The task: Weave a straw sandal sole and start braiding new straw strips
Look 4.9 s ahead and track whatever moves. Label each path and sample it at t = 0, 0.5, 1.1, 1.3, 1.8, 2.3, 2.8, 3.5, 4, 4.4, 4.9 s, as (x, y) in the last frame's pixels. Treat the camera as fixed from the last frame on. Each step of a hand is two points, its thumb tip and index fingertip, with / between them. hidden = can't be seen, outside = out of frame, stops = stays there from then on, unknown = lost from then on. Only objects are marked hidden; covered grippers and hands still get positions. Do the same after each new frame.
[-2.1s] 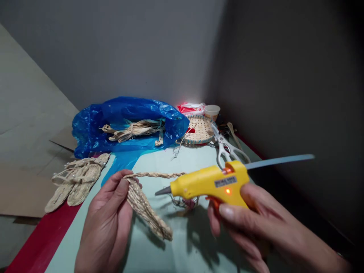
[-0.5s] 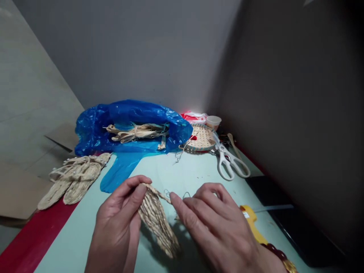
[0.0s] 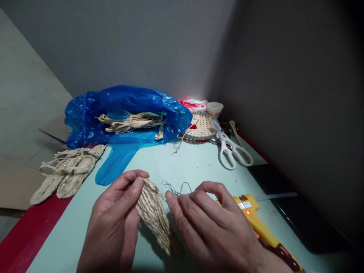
woven straw sandal sole: (155, 215) (152, 217) (153, 210) (158, 207) (169, 212) (167, 202) (160, 203) (169, 216) (170, 216) (181, 212) (180, 227)
left hand: (148, 177)/(145, 174) (152, 179)/(146, 176) (151, 177)/(146, 177) (152, 176)/(150, 168) (170, 182)/(169, 181) (151, 169)/(148, 156) (162, 181)/(156, 174) (171, 187)/(159, 175) (161, 181)/(165, 172) (160, 176)/(162, 163) (175, 188)/(174, 178)
right hand: (181, 211)/(168, 195) (176, 217)/(163, 203) (173, 220)/(163, 200) (178, 220)/(166, 197) (190, 208)/(179, 217) (187, 206)/(171, 193) (189, 215)/(170, 192) (180, 206)/(179, 215) (185, 203)/(174, 198) (186, 190)/(187, 184) (183, 199)/(184, 197)

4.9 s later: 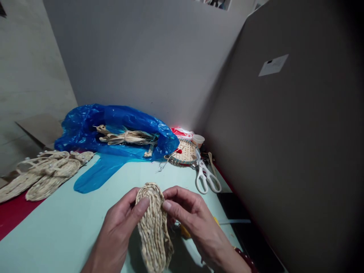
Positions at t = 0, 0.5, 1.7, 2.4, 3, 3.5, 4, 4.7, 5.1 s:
woven straw sandal sole: (153, 227) (148, 230) (147, 229) (143, 231) (150, 236) (149, 239) (143, 232) (140, 235) (137, 223)
left hand: (155, 194)/(156, 189) (158, 202)/(158, 191) (155, 194)/(155, 192) (149, 193)/(152, 193) (157, 204)/(157, 208) (153, 200)/(159, 199) (142, 190)/(139, 191) (134, 192)/(130, 197) (130, 187)/(128, 192)
right hand: (160, 202)/(160, 205) (159, 219)/(164, 202) (156, 205)/(160, 209) (158, 214)/(158, 225) (165, 209)/(158, 201) (162, 205)/(157, 203) (162, 201)/(162, 195) (159, 220)/(147, 215) (150, 222)/(146, 203)

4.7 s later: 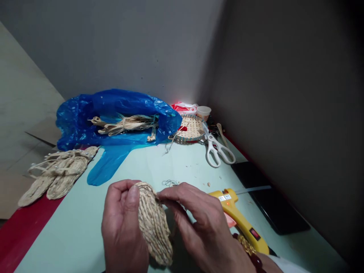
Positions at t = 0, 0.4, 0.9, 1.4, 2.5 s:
woven straw sandal sole: (152, 223) (147, 211) (152, 219) (147, 228) (137, 234)
left hand: (138, 182)/(137, 186) (132, 177)/(132, 182) (154, 195)/(156, 199) (144, 202)/(144, 206) (137, 203)/(139, 210)
right hand: (170, 205)/(156, 204) (161, 208)/(153, 191) (165, 206)/(154, 207) (159, 212)/(156, 193) (153, 231)/(146, 223)

